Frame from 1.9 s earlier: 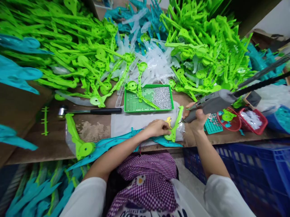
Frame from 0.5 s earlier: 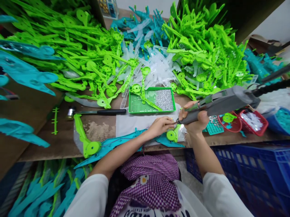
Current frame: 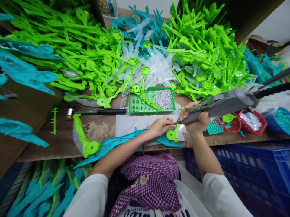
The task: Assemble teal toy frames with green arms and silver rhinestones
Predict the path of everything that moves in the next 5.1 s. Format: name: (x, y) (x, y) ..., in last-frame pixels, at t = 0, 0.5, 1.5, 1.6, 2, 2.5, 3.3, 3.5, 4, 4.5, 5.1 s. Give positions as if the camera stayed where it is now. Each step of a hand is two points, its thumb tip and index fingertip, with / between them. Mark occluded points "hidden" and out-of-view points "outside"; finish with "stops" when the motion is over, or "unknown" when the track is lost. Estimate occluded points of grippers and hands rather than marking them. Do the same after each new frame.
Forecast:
grey electric screwdriver: (217, 105) (220, 113) (185, 69) (172, 69) (163, 69) (163, 69) (214, 117) (219, 133) (210, 136) (207, 141) (189, 97)
teal toy frame with green arms: (134, 137) (134, 137) (134, 137) (135, 139) (136, 138) (136, 138) (134, 136) (135, 136) (134, 136) (134, 136) (137, 144)
left hand: (175, 126)/(176, 127) (172, 135)/(172, 130) (172, 135)/(173, 130) (172, 135)/(173, 131) (172, 134)/(171, 131) (172, 133)/(171, 130) (172, 133)/(172, 130) (172, 133)/(172, 130) (172, 133)/(172, 131) (173, 134)/(172, 131) (162, 131)/(164, 128)
right hand: (204, 113)/(188, 108) (209, 117)/(197, 112) (174, 77)/(170, 80) (158, 70)/(156, 75) (153, 71)/(151, 75) (154, 71)/(151, 76) (210, 123)/(192, 118) (207, 138)/(192, 129) (192, 139)/(186, 131) (195, 143)/(186, 134) (179, 116)/(177, 113)

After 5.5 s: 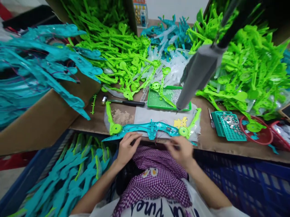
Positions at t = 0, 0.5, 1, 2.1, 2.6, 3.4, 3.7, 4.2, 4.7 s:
left hand: (140, 137)/(144, 134) (163, 120)/(160, 120) (159, 122)/(159, 122) (163, 133)/(162, 134) (164, 122)/(163, 123) (161, 122)/(159, 122) (159, 121)/(159, 121) (161, 126)/(160, 124) (161, 129)/(159, 130)
right hand: (168, 137)/(171, 132) (156, 145)/(157, 145) (169, 127)/(167, 126) (160, 119)/(156, 118) (161, 135)/(159, 132) (156, 128)/(153, 127) (161, 125)/(159, 123) (161, 121)/(158, 120) (165, 127)/(160, 126)

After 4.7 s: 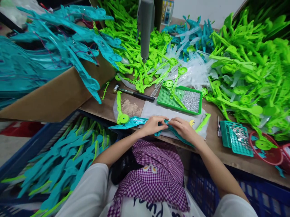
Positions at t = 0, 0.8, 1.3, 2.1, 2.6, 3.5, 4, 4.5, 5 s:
left hand: (168, 127)/(165, 128) (167, 125)/(168, 124) (165, 127)/(166, 125) (164, 126)/(165, 127) (162, 128)/(166, 125) (164, 125)/(164, 123) (162, 139)/(165, 124) stops
right hand: (172, 126)/(167, 124) (173, 124)/(170, 125) (166, 121)/(165, 122) (166, 119)/(164, 122) (164, 122)/(166, 123) (165, 123)/(166, 123) (172, 124)/(168, 121) (181, 129)/(176, 126) (179, 130)/(177, 128)

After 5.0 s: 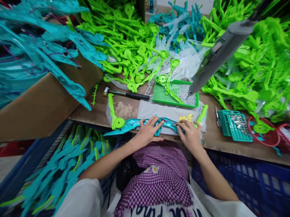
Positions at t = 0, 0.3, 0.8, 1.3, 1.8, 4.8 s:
right hand: (178, 127)/(176, 125) (177, 125)/(177, 125) (178, 123)/(178, 125) (179, 128)/(174, 121) (171, 128)/(166, 122) unknown

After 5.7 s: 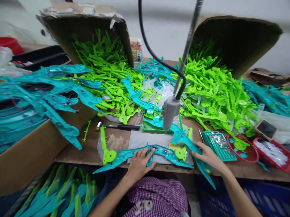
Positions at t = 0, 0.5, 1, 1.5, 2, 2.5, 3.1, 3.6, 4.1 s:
teal toy frame half: (187, 140) (181, 139) (181, 139) (177, 141) (180, 135) (182, 135) (180, 132) (182, 132) (183, 132)
right hand: (195, 153)/(191, 144) (181, 117)/(177, 113) (183, 116)/(182, 114) (156, 120)/(158, 122) (154, 123)/(157, 123) (154, 127)/(156, 126) (153, 129)/(158, 131) (161, 123)/(164, 123) (157, 127)/(163, 128)

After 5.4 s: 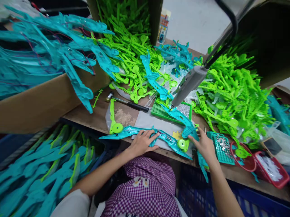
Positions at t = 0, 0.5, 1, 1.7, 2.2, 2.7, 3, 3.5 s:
teal toy frame half: (191, 130) (200, 132) (216, 144) (174, 116) (168, 120) (215, 133) (207, 139) (191, 138)
right hand: (190, 136)/(197, 127) (202, 139)/(205, 142) (214, 155)/(215, 146) (182, 124)/(180, 116) (171, 121)/(165, 115) (202, 123)/(207, 111) (217, 140)/(214, 130) (196, 141)/(194, 146)

